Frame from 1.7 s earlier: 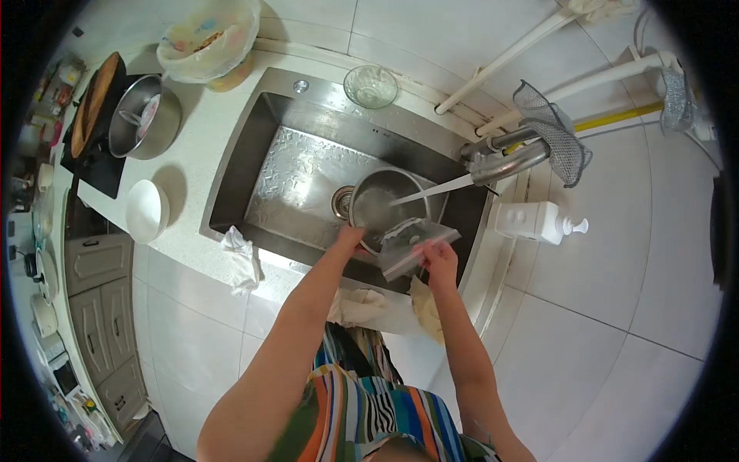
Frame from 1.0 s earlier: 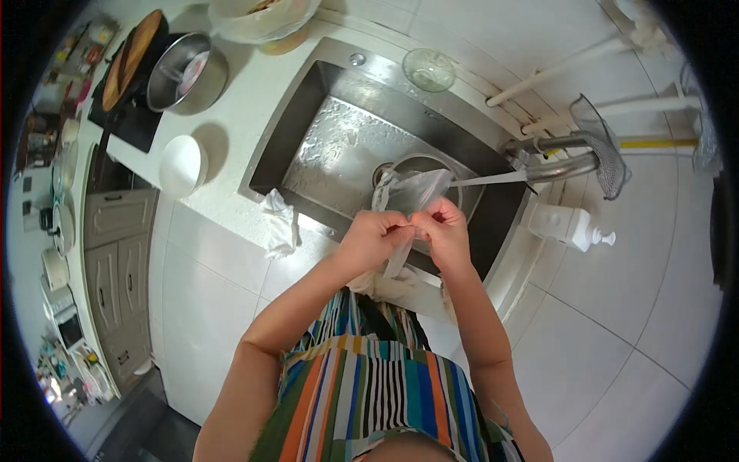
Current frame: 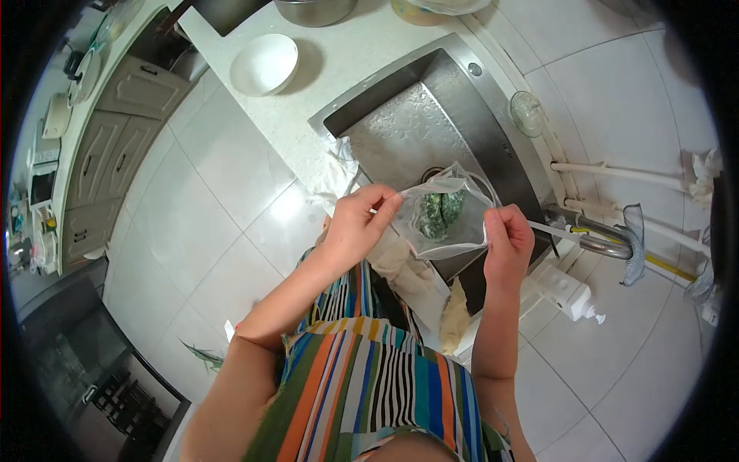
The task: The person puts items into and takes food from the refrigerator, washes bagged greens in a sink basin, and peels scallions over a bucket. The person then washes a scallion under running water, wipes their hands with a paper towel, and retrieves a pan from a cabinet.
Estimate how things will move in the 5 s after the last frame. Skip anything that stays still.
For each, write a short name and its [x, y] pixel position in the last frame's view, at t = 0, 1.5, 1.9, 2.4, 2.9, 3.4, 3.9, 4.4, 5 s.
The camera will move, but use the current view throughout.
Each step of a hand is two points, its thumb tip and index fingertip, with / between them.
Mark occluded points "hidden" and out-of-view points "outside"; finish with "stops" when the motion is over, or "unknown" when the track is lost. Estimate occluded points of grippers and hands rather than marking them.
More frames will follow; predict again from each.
steel basin: [462, 208] [462, 208] [462, 208] [462, 208] [462, 208] [462, 208] [462, 208] [462, 208] [448, 213]
clear zip bag of greens: [442, 213] [494, 204] [462, 207] [440, 203] [435, 202] [430, 207] [432, 209] [433, 216] [438, 207]
left hand: [396, 201]/[395, 203] [480, 183]/[487, 192] [442, 191]/[450, 195] [443, 203]/[440, 200] [429, 196]/[420, 186] [410, 195]/[406, 191] [421, 201]/[414, 198] stops
right hand: [488, 214]/[492, 230] [512, 223]/[508, 213] [487, 225]/[479, 221] [441, 220]/[455, 205] [440, 220]/[453, 203] [452, 224]/[459, 213] [452, 231]/[454, 219] [555, 261]/[557, 258] [452, 244]/[448, 246]

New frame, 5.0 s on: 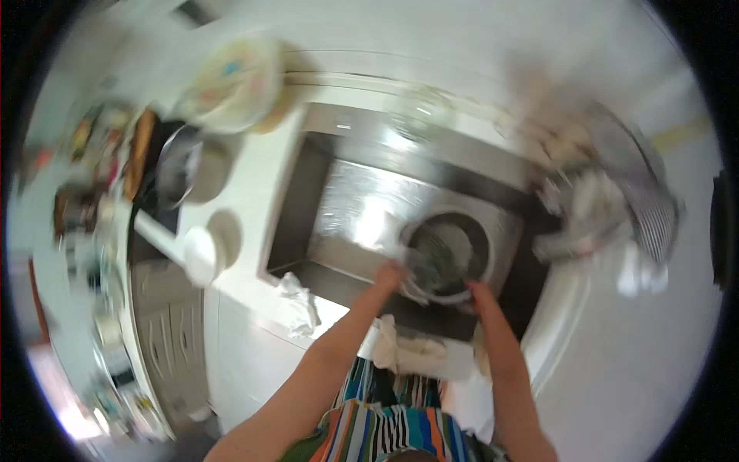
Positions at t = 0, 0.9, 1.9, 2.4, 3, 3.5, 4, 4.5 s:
steel basin: [445, 256] [244, 208] [152, 237] stops
clear zip bag of greens: [427, 261] [182, 240] [146, 247] stops
white bowl: [202, 255] [202, 255] [170, 312] [196, 301] [206, 315] [196, 323] [358, 326] [140, 311]
left hand: [406, 271]/[397, 269] [239, 307]/[245, 300] [175, 337]/[179, 320] [191, 329]/[201, 313] [197, 335]/[206, 311] [191, 352]/[195, 327] [189, 374]/[187, 372] [153, 338]/[154, 336]
right hand: [467, 282]/[469, 283] [317, 234]/[323, 233] [211, 241]/[201, 226] [331, 335]/[324, 319] [386, 353]/[386, 345] [208, 325]/[217, 311] [353, 371]/[374, 333] [142, 312]/[144, 312]

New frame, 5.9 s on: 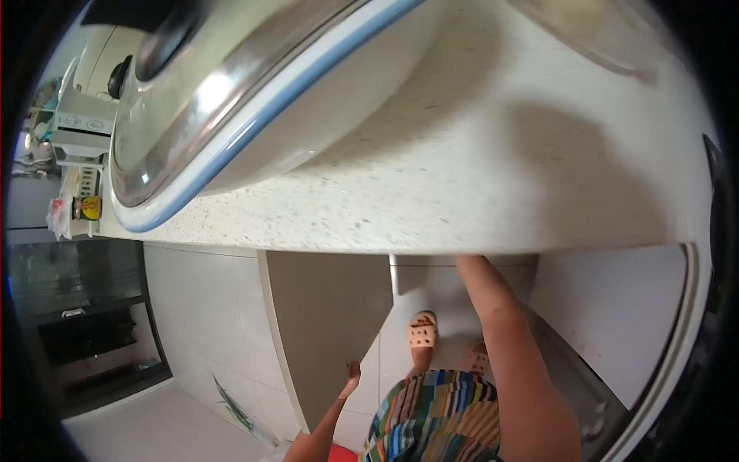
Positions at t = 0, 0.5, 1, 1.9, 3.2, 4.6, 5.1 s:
gray cabinet door: [327, 323] [326, 319] [353, 319] hidden hidden hidden hidden
left hand: [363, 364]/[355, 358] [358, 366]/[351, 355] [423, 442]/[420, 427] outside outside [300, 451]/[302, 453] [260, 444]/[262, 444]
right hand: [448, 214]/[450, 214] [443, 211]/[442, 213] [502, 403]/[506, 401] [256, 416]/[257, 408] [196, 426]/[198, 424] outside outside

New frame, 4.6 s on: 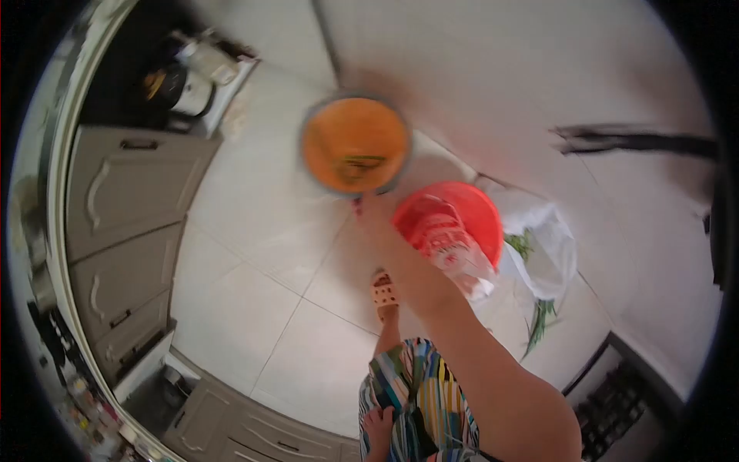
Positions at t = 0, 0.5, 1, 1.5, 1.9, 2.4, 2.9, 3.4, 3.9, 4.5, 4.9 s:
orange bucket with gray rim: [356, 144] [484, 369] [510, 333] [500, 323] stops
bunch of scallions: [539, 321] [539, 321] [539, 321] [539, 321] [539, 321] [548, 296] [559, 300] [575, 318] [542, 317] [543, 312] [547, 308]
thin clear plastic bag: [546, 287] [546, 287] [546, 287] [546, 287] [556, 275] [541, 279] [546, 285] [568, 288] [540, 289] [551, 288] [564, 293]
left hand: [386, 413]/[391, 408] [447, 435]/[453, 428] [461, 422]/[463, 415] [538, 336]/[543, 331] [552, 298]/[551, 298] [554, 266]/[557, 258] [551, 277]/[565, 266] [555, 294]/[564, 284] [532, 310]/[526, 302] [541, 307]/[551, 300] [547, 301]/[563, 290]
right hand: [365, 188]/[364, 190] [523, 382]/[517, 376] [527, 349]/[525, 346] [523, 315]/[524, 308] [522, 292]/[526, 283] [537, 297]/[550, 284] [558, 304]/[559, 292] [574, 331]/[575, 319] [538, 326]/[548, 314] [557, 299]/[557, 298] [539, 312]/[542, 306]

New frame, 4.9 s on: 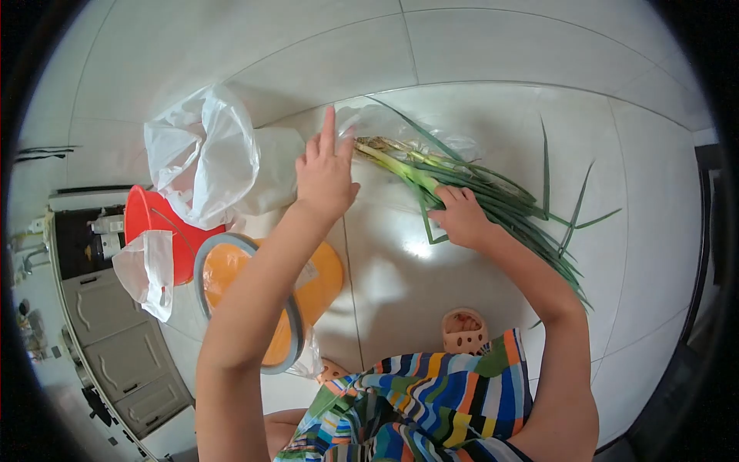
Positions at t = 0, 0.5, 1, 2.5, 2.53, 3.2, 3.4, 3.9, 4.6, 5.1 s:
bunch of scallions: [479, 196] [474, 187] [484, 204] [498, 160] stops
single large scallion: hidden hidden hidden [400, 234] [397, 233] [353, 248] [382, 212] [455, 217] [352, 364] [271, 323]
thin clear plastic bag: [381, 133] [373, 135] [376, 140] [347, 131] [347, 127] [347, 138] [346, 136] [362, 143] stops
left hand: [349, 188]/[349, 131] [332, 170]/[330, 123] [337, 184]/[343, 148] [388, 212]/[393, 220] [385, 211]/[390, 219] [337, 216]/[348, 225] [369, 184]/[378, 194] [360, 193]/[351, 183] [261, 428]/[261, 420] [274, 414]/[283, 410]
right hand: [447, 220]/[434, 204] [455, 192]/[450, 178] [487, 210]/[482, 187] [359, 137]/[359, 132] [359, 140]/[360, 134] [352, 123]/[359, 113] [359, 135]/[367, 126] [456, 218]/[456, 201] [364, 370]/[349, 349] [263, 325]/[277, 316]

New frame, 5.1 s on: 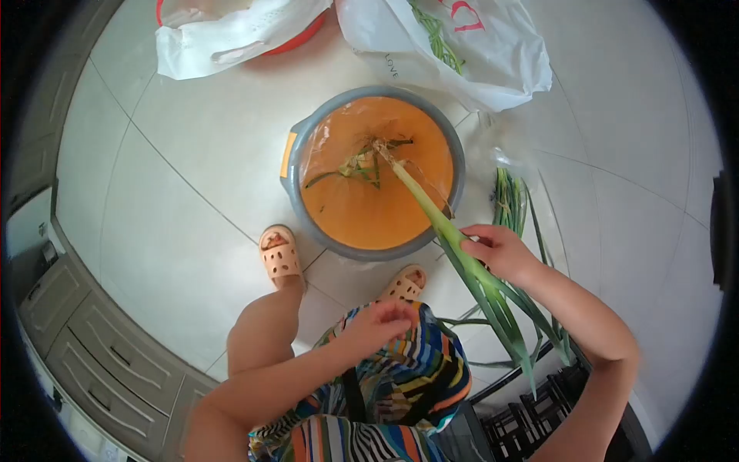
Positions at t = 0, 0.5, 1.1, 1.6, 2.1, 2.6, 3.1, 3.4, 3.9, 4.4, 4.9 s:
single large scallion: [462, 248] [421, 309] [413, 330] [407, 360] [405, 337] [396, 304] [397, 318] [371, 338] [366, 345] [374, 367] [328, 380]
left hand: [408, 323]/[414, 319] [418, 322]/[416, 308] [410, 310]/[423, 317] [397, 331]/[411, 341] [398, 325]/[413, 331] [374, 273]/[393, 286] [370, 280]/[389, 295] [364, 304]/[384, 324] [362, 323]/[378, 344] [374, 351]/[384, 374] [339, 363]/[341, 388]
right hand: [466, 251]/[460, 243] [430, 324]/[437, 301] [416, 284]/[412, 275] [406, 165]/[405, 158] [361, 209]/[376, 195] [343, 213]/[351, 219] [367, 179]/[378, 172] [363, 148]/[374, 139] [366, 165]/[368, 164] [390, 220]/[374, 220] [386, 251]/[396, 248]

